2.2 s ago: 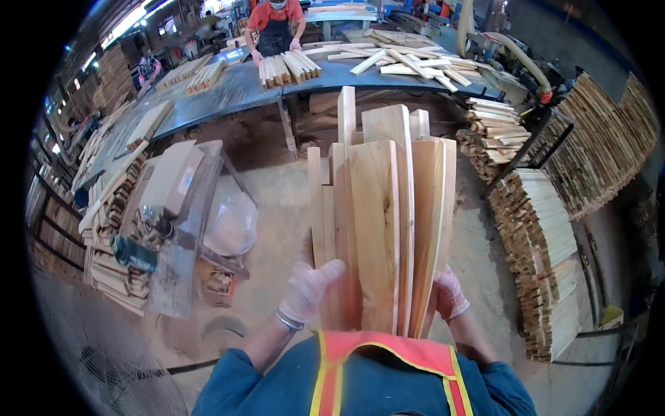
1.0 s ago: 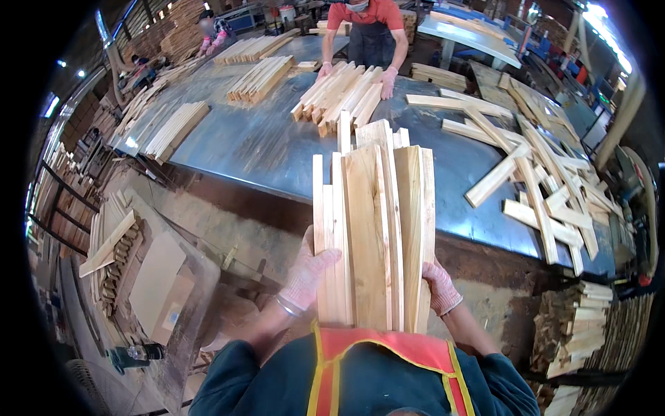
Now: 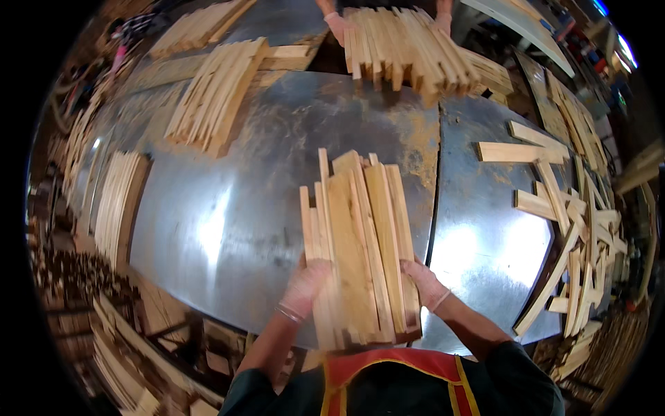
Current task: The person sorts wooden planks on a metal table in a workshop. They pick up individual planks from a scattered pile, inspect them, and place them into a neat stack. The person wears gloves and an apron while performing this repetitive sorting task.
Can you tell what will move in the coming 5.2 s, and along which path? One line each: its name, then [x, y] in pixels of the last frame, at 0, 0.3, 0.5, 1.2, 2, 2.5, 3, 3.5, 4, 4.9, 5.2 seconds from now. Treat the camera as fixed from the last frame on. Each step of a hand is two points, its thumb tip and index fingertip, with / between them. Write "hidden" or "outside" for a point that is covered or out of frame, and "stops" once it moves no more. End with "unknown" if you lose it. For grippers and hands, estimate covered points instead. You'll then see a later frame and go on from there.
bundle of wooden planks: [359, 250] [331, 133] [320, 77] [307, 50] stops
curved wooden plank: hidden hidden [568, 258] [576, 272] [529, 278] [495, 236] [446, 234] [491, 233] [483, 259] [370, 251] [361, 274]
curved wooden plank: hidden hidden hidden hidden [550, 268] [476, 230] [439, 236] [482, 232] [474, 260] [387, 257] [385, 284]
curved wooden plank: hidden hidden hidden hidden [605, 215] [605, 215] [547, 149] [516, 236] [480, 262] [393, 261] [384, 288]
curved wooden plank: hidden hidden hidden hidden hidden hidden hidden [593, 224] [593, 224] [549, 248] [534, 291]
left hand: [317, 255]/[322, 248] [287, 127]/[292, 125] [287, 78]/[292, 84] [344, 268]/[328, 235] [514, 297]/[505, 270] [483, 273]/[473, 261] [447, 278]/[435, 276] [502, 270]/[476, 243] [482, 290]/[467, 259] [404, 310]/[385, 285] [480, 323]/[461, 312]
right hand: [399, 265]/[399, 246] [359, 122]/[352, 124] [333, 103]/[353, 101] [537, 283]/[558, 280] [554, 282]/[553, 282] [576, 230]/[577, 220] [564, 183]/[563, 162] [502, 315]/[499, 296] [498, 301]/[491, 282] [537, 247]/[535, 225] [529, 279]/[534, 259]

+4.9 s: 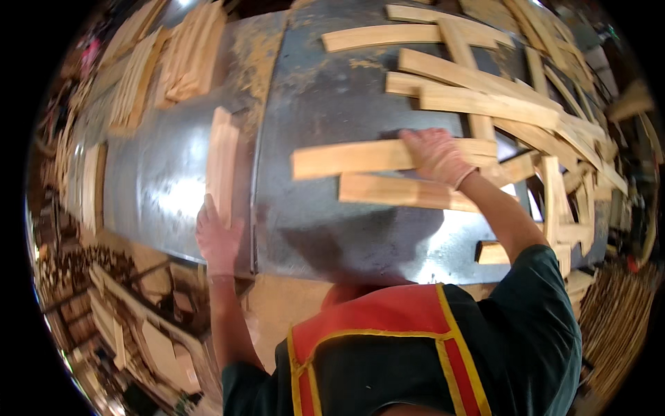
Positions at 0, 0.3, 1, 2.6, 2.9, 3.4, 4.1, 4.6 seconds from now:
curved wooden plank: [216, 177] [215, 195] [215, 195] [215, 195] [215, 195] hidden hidden hidden
curved wooden plank: [222, 179] [223, 200] [223, 200] hidden hidden hidden hidden hidden
curved wooden plank: [229, 182] [229, 205] [229, 205] hidden hidden hidden hidden hidden
curved wooden plank: [393, 155] [333, 201] [241, 201] hidden hidden hidden hidden hidden
curved wooden plank: [488, 104] [488, 104] [408, 125] [241, 211] [239, 210] hidden hidden hidden
curved wooden plank: [416, 193] [416, 193] [416, 193] [416, 193] [281, 179] [296, 183] [294, 219] hidden
curved wooden plank: hidden hidden hidden [381, 68] [374, 57] [302, 198] [299, 233] hidden
curved wooden plank: hidden hidden hidden [496, 175] [496, 175] [496, 175] [496, 175] [510, 170]
curved wooden planks: hidden hidden hidden hidden [545, 224] [545, 224] [538, 221] [530, 220]
left hand: [236, 221]/[203, 195] [308, 241]/[296, 229] [284, 228]/[248, 197] [282, 238]/[254, 217] [304, 232]/[273, 211] [296, 216]/[273, 186] [393, 207]/[387, 172] [462, 200]/[447, 163]
right hand: [415, 161]/[407, 136] [371, 195]/[348, 165] [419, 122]/[401, 104] [399, 86]/[398, 61] [376, 90]/[390, 60] [289, 258]/[292, 241] [539, 253]/[551, 234] [528, 246]/[540, 221]

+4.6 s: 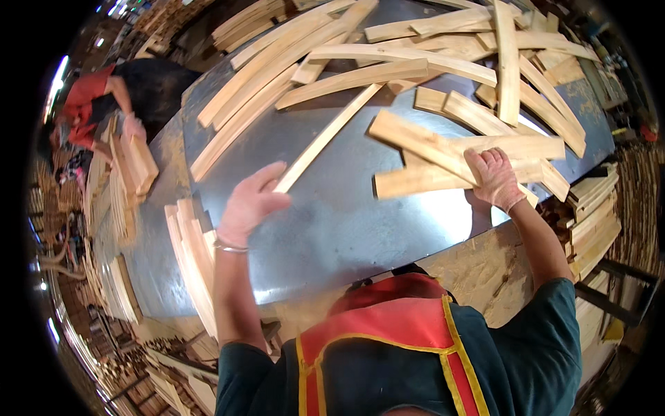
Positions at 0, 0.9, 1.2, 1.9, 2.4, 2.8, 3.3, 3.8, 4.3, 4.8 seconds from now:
curved wooden plank: [326, 138] [230, 278] [202, 278] hidden hidden hidden hidden hidden hidden hidden
curved wooden planks: [447, 158] [254, 248] [209, 274] [214, 274] hidden hidden hidden hidden hidden hidden
curved wooden plank: hidden [467, 165] [467, 165] [329, 127] [307, 179] [227, 267] [224, 273] hidden hidden hidden
curved wooden plank: hidden hidden hidden hidden [365, 97] [279, 230] [229, 268] [225, 273] hidden hidden
knotty wooden plank: hidden hidden [366, 76] [366, 76] [366, 76] [366, 76] [308, 153] [263, 222] [225, 274] [223, 278]
curved wooden planks: hidden hidden hidden hidden hidden [312, 102] [312, 102] [245, 163] [249, 256] [229, 265]
knotty wooden plank: hidden hidden hidden hidden hidden hidden [400, 76] [400, 76] [400, 76] [311, 212]
left hand: [288, 201]/[280, 173] [265, 327]/[250, 312] [238, 308]/[218, 294] [296, 252]/[289, 236] [311, 216]/[312, 207] [243, 299]/[230, 292] [252, 297]/[230, 285] [275, 238]/[278, 231] [243, 283]/[226, 279] [263, 275]/[242, 260]
right hand: [475, 187]/[471, 150] [277, 250]/[281, 236] [239, 295]/[242, 281] [351, 132]/[359, 125] [387, 108]/[392, 94] [270, 216]/[278, 212] [281, 186]/[272, 169] [278, 172]/[260, 145] [270, 285]/[277, 263] [332, 175]/[326, 155]

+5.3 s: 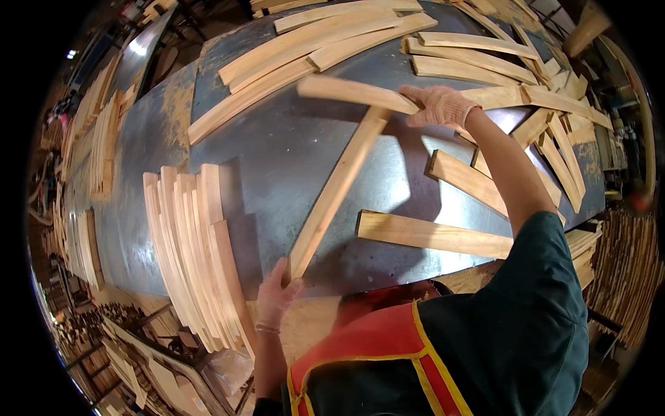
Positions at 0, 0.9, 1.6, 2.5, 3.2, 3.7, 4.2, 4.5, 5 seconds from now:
knotty wooden plank: [335, 192] [229, 260] hidden hidden hidden hidden hidden hidden hidden
curved wooden plank: [374, 97] [238, 248] [257, 256] hidden hidden hidden hidden hidden hidden
curved wooden plank: [436, 235] [436, 235] [409, 189] [272, 237] [239, 245] hidden hidden hidden hidden
curved wooden plank: [478, 185] [478, 185] [500, 188] [280, 230] [247, 242] hidden hidden hidden hidden
long wooden plank: hidden [497, 115] [497, 115] [497, 115] [331, 137] [267, 257] [259, 267] [265, 243] hidden
knotty wooden plank: hidden hidden [537, 100] [537, 100] [364, 133] [330, 222] [270, 267] [277, 245] hidden
pair of wooden planks: hidden hidden hidden hidden hidden hidden [497, 117] [508, 114] [454, 149]
curved wooden plank: hidden hidden hidden hidden hidden [537, 192] [537, 192] [537, 192] [526, 176]
left hand: [302, 280]/[284, 260] [253, 299]/[227, 286] [413, 233]/[404, 212] [301, 270]/[266, 253] [331, 252]/[302, 230] [309, 294]/[291, 275] [278, 301]/[256, 288] [339, 266]/[319, 236] [418, 215]/[396, 182]
right hand: [410, 120]/[405, 93] [295, 259]/[293, 228] [481, 196]/[484, 166] [334, 168]/[331, 143] [380, 143]/[364, 128] [330, 207]/[331, 203] [363, 181]/[350, 157] [460, 132]/[444, 105] [516, 193]/[519, 159]

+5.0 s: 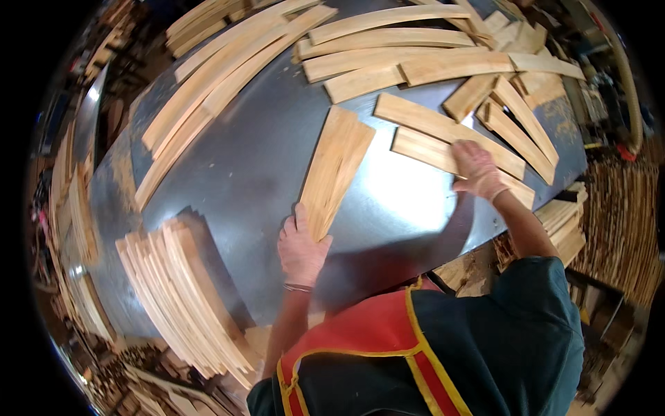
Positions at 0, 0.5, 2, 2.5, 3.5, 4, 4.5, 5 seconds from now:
pair of wooden planks: [332, 172] [232, 298] hidden hidden hidden hidden hidden hidden
curved wooden plank: [457, 164] [372, 194] hidden hidden hidden hidden hidden hidden
curved wooden plank: [452, 130] [452, 130] [228, 204] [531, 229] hidden hidden hidden hidden
curved wooden plank: hidden hidden [460, 125] [460, 125] [444, 119] [334, 208] [204, 285] hidden
curved wooden plank: hidden hidden [437, 92] [437, 92] [437, 92] [437, 92] [358, 87] [345, 162]
pair of curved wooden planks: [522, 130] [522, 130] [522, 130] [522, 130] [522, 130] [522, 130] [522, 130] [513, 115]
left hand: [331, 239]/[301, 210] [279, 304]/[264, 269] [225, 292]/[210, 273] [372, 175]/[374, 141] [412, 219]/[409, 190] [352, 232]/[344, 225] [223, 307]/[193, 300] [312, 198]/[301, 163]
right hand: [453, 183]/[449, 143] [371, 168]/[367, 152] [232, 312]/[221, 267] [545, 241]/[553, 237] [494, 164]/[499, 139] [368, 257]/[360, 226] [368, 100]/[357, 79] [494, 96]/[502, 88]

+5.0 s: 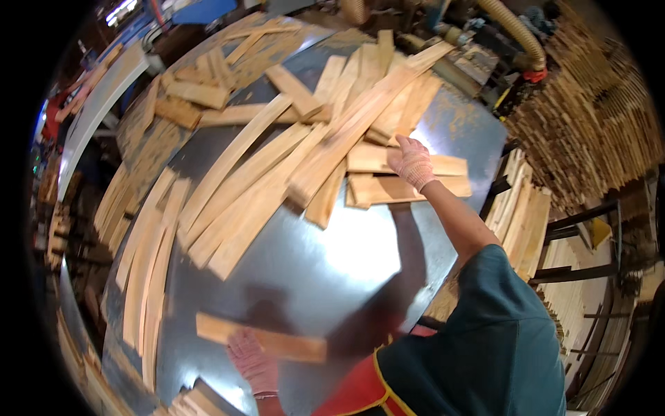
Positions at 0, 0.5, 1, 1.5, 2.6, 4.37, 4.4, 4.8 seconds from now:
curved wooden plank: [262, 339] [276, 357] [255, 395] outside outside hidden hidden hidden
pair of curved wooden planks: [407, 175] [407, 205] [272, 360] outside outside hidden hidden hidden
long plank with dark knot: [348, 135] [348, 135] [348, 135] [265, 282] [232, 310] [502, 214] [499, 212] [489, 208]
curved wooden plank: hidden hidden hidden hidden [319, 177] [383, 75] stops
long wooden plank: hidden hidden hidden hidden hidden [285, 171] [287, 169] [306, 224]
left hand: [269, 350]/[245, 331] [274, 364]/[259, 343] [255, 383]/[253, 375] outside [288, 357]/[259, 354] [268, 246]/[236, 218] [272, 242]/[241, 214] [327, 290]/[320, 275]
right hand: [378, 169]/[385, 150] [418, 228]/[403, 193] [279, 375]/[277, 331] [272, 300]/[245, 290] [282, 264]/[259, 238] [503, 208]/[503, 210] [500, 204]/[499, 207] [495, 208]/[504, 208]

